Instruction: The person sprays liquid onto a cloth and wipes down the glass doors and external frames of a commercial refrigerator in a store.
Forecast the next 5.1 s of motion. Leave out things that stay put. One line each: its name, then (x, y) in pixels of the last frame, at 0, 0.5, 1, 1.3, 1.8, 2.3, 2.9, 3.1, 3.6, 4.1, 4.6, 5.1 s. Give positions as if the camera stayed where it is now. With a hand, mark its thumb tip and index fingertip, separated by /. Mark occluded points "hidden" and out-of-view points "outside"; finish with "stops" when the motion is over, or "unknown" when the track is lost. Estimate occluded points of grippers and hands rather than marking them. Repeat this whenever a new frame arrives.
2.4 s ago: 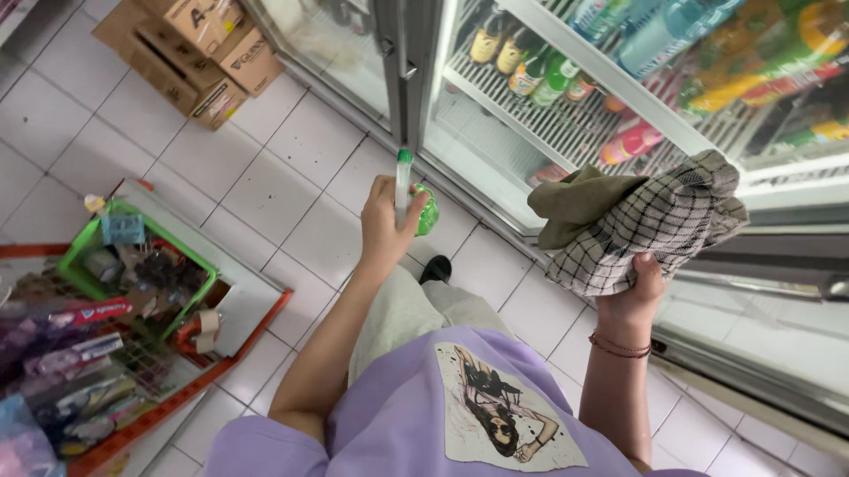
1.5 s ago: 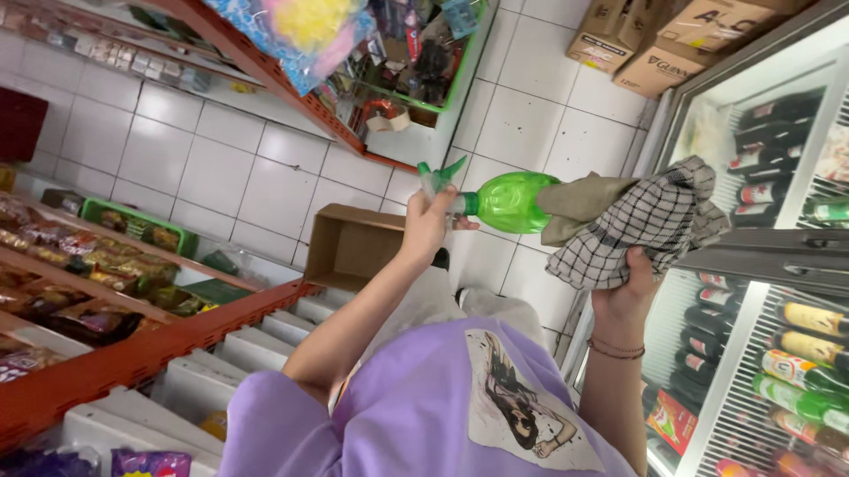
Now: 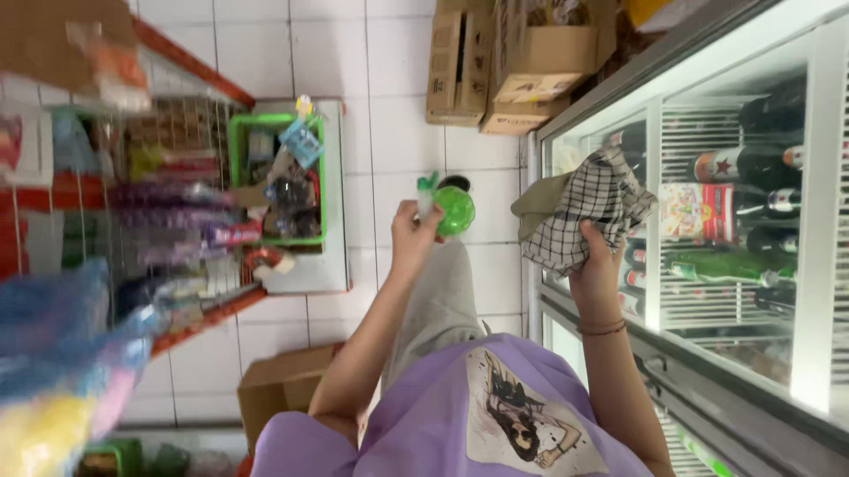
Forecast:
green spray bottle: (450, 208) (514, 32) (525, 19) outside outside outside outside outside outside outside hidden hidden
black-and-white checkered cloth: (593, 209) (562, 71) (579, 77) (579, 87) (587, 56) (593, 44) (615, 31) (615, 31) (615, 31) (615, 31) hidden hidden
olive green cloth: (540, 201) (533, 58) (550, 63) (583, 64) (665, 69) (660, 171) (678, 161) (724, 210) (735, 461) outside outside outside
left hand: (439, 209)/(438, 211) (521, 62)/(523, 41) (512, 41)/(530, 22) (556, 34)/(562, 4) (574, 60)/(579, 25) (611, 40)/outside (655, 170)/(681, 155) (686, 201)/(721, 187) (771, 466)/(763, 436) outside outside outside
right hand: (584, 227)/(597, 205) (558, 78)/(569, 75) (569, 80)/(577, 83) (565, 89)/(578, 95) (673, 108)/(682, 79) (672, 171)/(710, 170) (721, 188)/(703, 175) (786, 258)/(742, 253) outside outside outside outside

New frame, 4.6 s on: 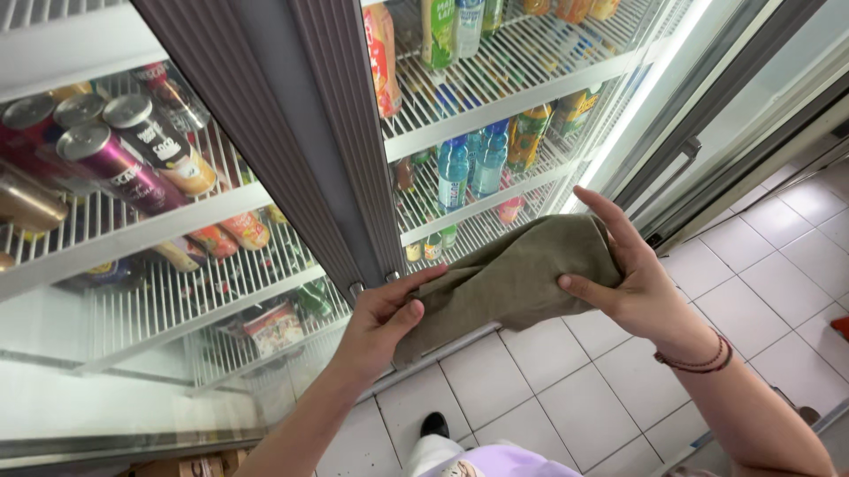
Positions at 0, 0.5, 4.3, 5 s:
olive green cloth: (511, 282) (488, 207) hidden hidden
left hand: (425, 306)/(441, 268) (384, 217)/(383, 183) unknown
right hand: (564, 281)/(576, 192) (597, 134)/(594, 114) unknown

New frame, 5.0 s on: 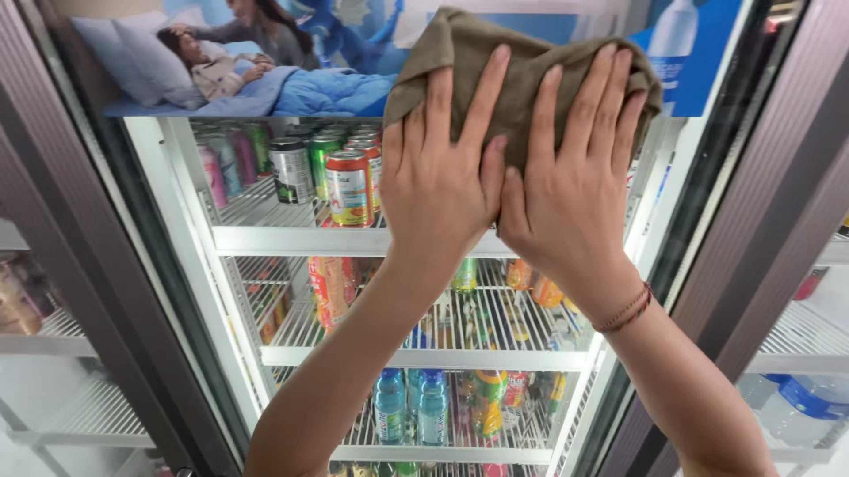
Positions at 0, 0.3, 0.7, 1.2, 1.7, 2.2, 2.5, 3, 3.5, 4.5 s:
olive green cloth: (520, 93) (509, 269) (508, 219) outside (420, 374) (455, 453) (472, 406) outside outside (704, 407)
left hand: (503, 151)/(499, 75) (495, 301)/(481, 252) (491, 255)/(475, 212) outside/(402, 470) (409, 406)/(392, 371) (449, 471)/(442, 439) (457, 428)/(449, 400) outside outside unknown
right hand: (517, 174)/(563, 92) (506, 317)/(538, 265) (507, 268)/(533, 216) outside (427, 413)/(441, 377) outside/(473, 439) (478, 441)/(501, 405) outside outside (778, 437)/(845, 409)

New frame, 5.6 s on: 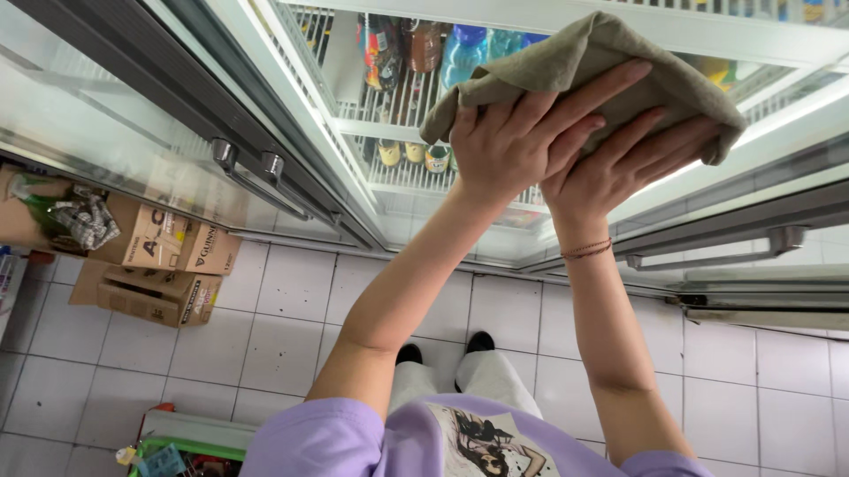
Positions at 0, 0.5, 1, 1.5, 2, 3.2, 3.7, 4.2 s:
olive green cloth: (584, 86) (359, 180) (369, 216) (431, 163) (570, 183) (402, 216) (407, 203) (372, 217)
left hand: (601, 116)/(613, 67) (359, 197)/(334, 171) (373, 220)/(355, 205) (435, 164)/(430, 139) (564, 202)/(590, 209) (405, 224)/(404, 211) (414, 225)/(413, 215) (357, 219)/(348, 208)
right hand: (567, 133)/(654, 118) (378, 206)/(381, 185) (382, 234)/(386, 215) (436, 192)/(470, 155) (527, 210)/(583, 205) (409, 225)/(418, 212) (416, 223)/(437, 204) (375, 217)/(390, 197)

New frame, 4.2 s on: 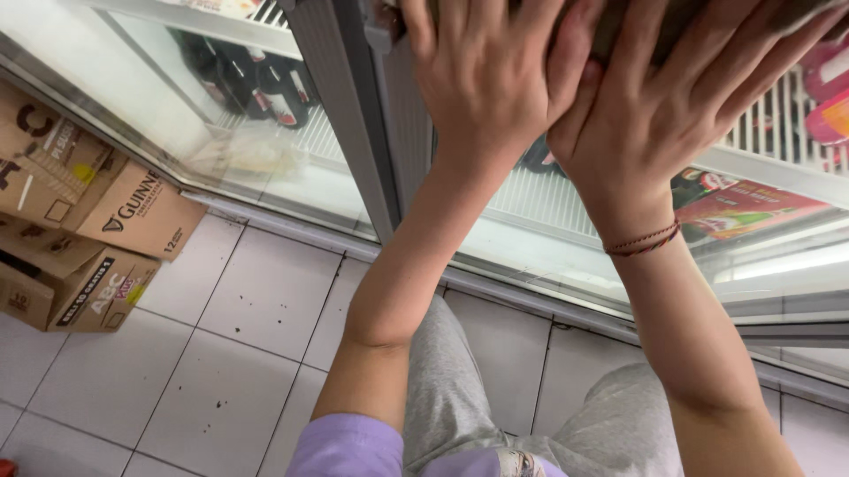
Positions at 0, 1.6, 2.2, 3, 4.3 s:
olive green cloth: (610, 20) (583, 126) (510, 255) (760, 129) (563, 251)
left hand: outside (583, 133)/(564, 107) (508, 268)/(501, 252) (818, 139)/(815, 99) (581, 263)/(567, 244)
right hand: (601, 43)/outside (590, 153)/(642, 119) (525, 275)/(540, 260) (756, 154)/outside (625, 296)/(621, 282)

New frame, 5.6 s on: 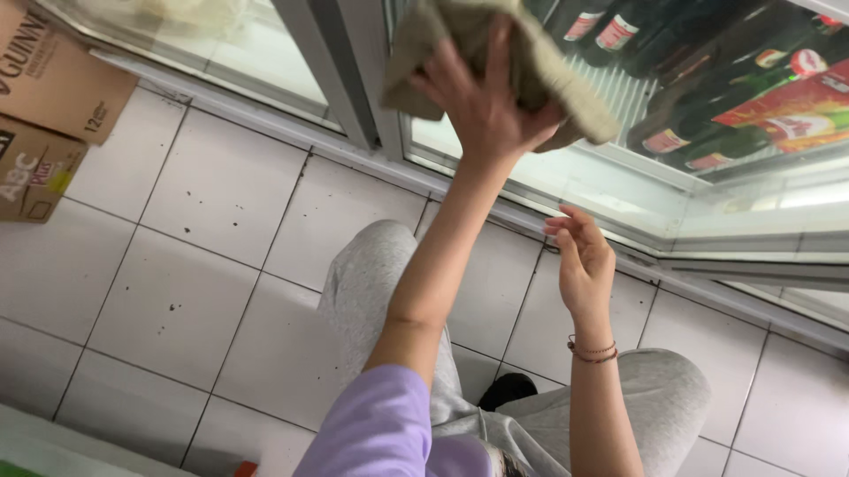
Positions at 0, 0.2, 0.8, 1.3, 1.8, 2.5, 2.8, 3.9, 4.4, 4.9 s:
olive green cloth: (491, 69) (463, 41) (412, 134) (455, 137) (525, 93) (782, 88) (807, 187) (638, 286) hidden hidden
left hand: (567, 107)/(494, 29) (537, 70)/outside (424, 140)/(384, 126) (491, 158)/(521, 144) (578, 135)/(625, 121) (820, 160)/outside (806, 224)/outside (629, 232)/(666, 238) unknown
right hand: (562, 230)/(560, 208) (552, 224)/(548, 198) (481, 226)/(477, 201) (540, 219)/(536, 197) (562, 224)/(559, 201) (632, 254)/(632, 231) (685, 281)/(684, 259) (737, 291)/(679, 271) unknown

